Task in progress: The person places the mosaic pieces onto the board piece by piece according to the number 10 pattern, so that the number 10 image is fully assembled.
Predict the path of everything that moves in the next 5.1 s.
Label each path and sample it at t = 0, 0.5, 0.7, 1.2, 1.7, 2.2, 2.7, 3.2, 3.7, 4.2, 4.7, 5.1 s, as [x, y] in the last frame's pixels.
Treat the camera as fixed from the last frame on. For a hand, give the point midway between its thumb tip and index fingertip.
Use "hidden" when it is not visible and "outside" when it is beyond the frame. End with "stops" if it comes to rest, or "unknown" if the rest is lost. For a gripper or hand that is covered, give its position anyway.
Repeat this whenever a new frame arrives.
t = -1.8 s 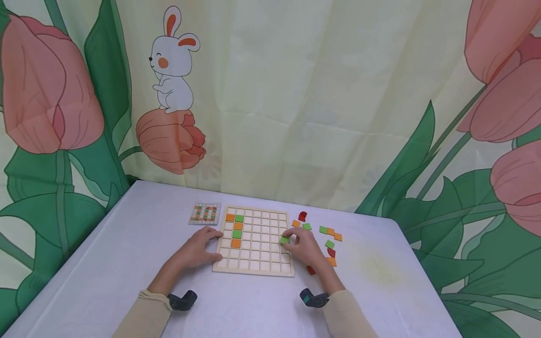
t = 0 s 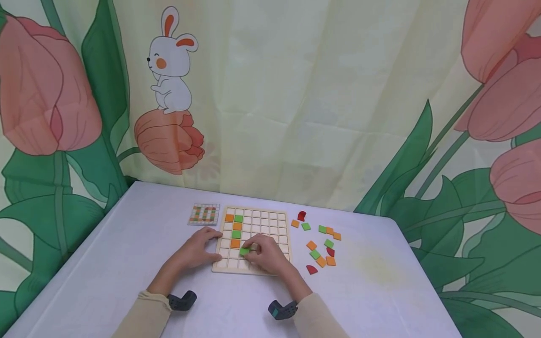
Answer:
green square tile: [244, 252] [236, 255] stops
right hand: [245, 253] [236, 257] [234, 257] [234, 257] [236, 253] [242, 250] [254, 250] [265, 247] [273, 247] [281, 247] [293, 246] [301, 245]

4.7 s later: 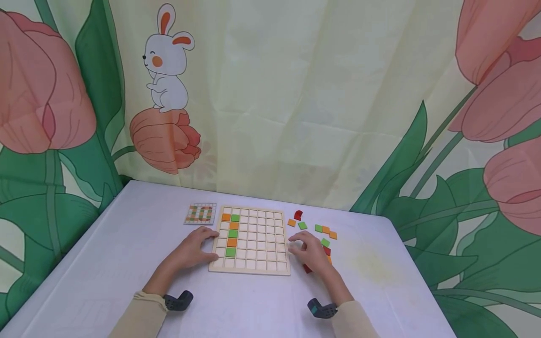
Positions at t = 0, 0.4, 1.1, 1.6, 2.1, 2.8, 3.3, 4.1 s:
orange square tile: [309, 245] [309, 245] [308, 246] [304, 248] [298, 246] [281, 245] [268, 244] [247, 246]
right hand: [290, 245] [298, 245] [307, 247] [305, 248] [298, 247] [280, 245] [268, 245] [247, 246]

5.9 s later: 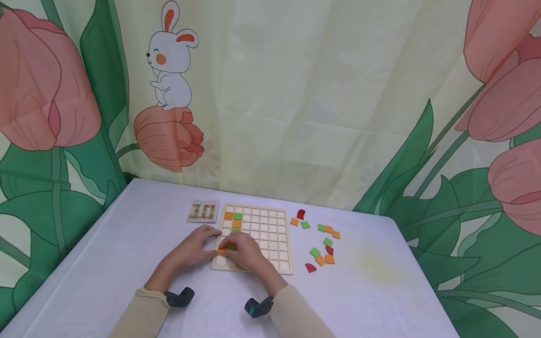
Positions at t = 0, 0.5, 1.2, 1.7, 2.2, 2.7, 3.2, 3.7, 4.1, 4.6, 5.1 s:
right hand: [222, 252] [223, 250] [236, 247] [250, 246] [263, 245] [276, 245] [289, 248] [303, 252] [311, 254] [319, 259] [320, 260]

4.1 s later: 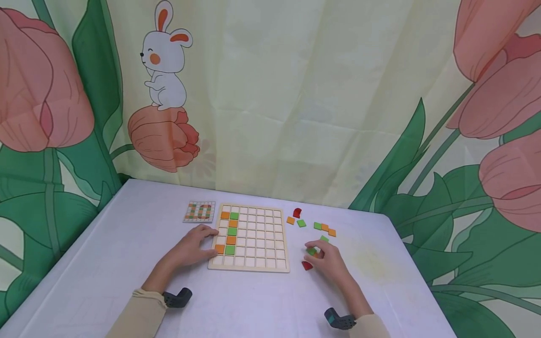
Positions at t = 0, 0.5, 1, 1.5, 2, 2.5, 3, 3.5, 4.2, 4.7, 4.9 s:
orange square tile: [317, 258] [317, 258] [316, 258] [315, 258] [311, 256] [304, 253] [293, 250] [281, 249] [260, 248] [249, 250] [245, 249]
right hand: [307, 252] [315, 257] [317, 258] [316, 259] [312, 257] [304, 254] [293, 250] [280, 250] [259, 249] [247, 249] [244, 250]

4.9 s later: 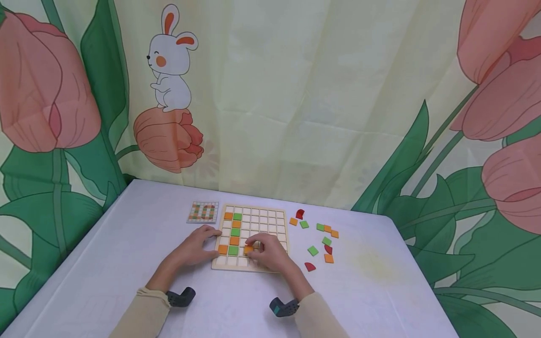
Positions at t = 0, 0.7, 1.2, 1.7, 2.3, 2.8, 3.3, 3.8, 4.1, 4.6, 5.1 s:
right hand: [247, 250] [243, 251] [243, 251] [246, 250] [251, 249] [261, 251] [273, 252] [287, 256] [295, 259] [307, 266] [311, 267]

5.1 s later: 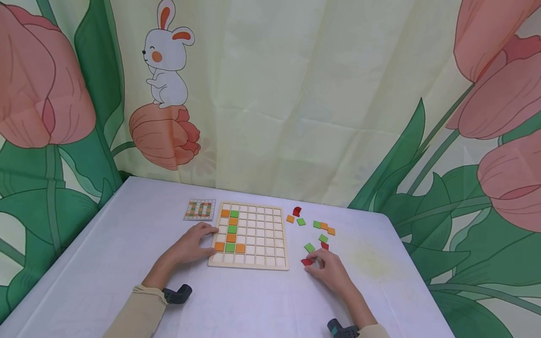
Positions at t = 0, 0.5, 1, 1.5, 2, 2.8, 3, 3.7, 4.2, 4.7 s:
red quarter-circle tile: [307, 262] [303, 258] [293, 250] [283, 242] [273, 237] [266, 230] [265, 229] [259, 226] [256, 224] [254, 221]
right hand: [308, 264] [304, 261] [296, 252] [285, 243] [275, 238] [268, 232] [267, 230] [262, 228] [259, 225] [257, 223]

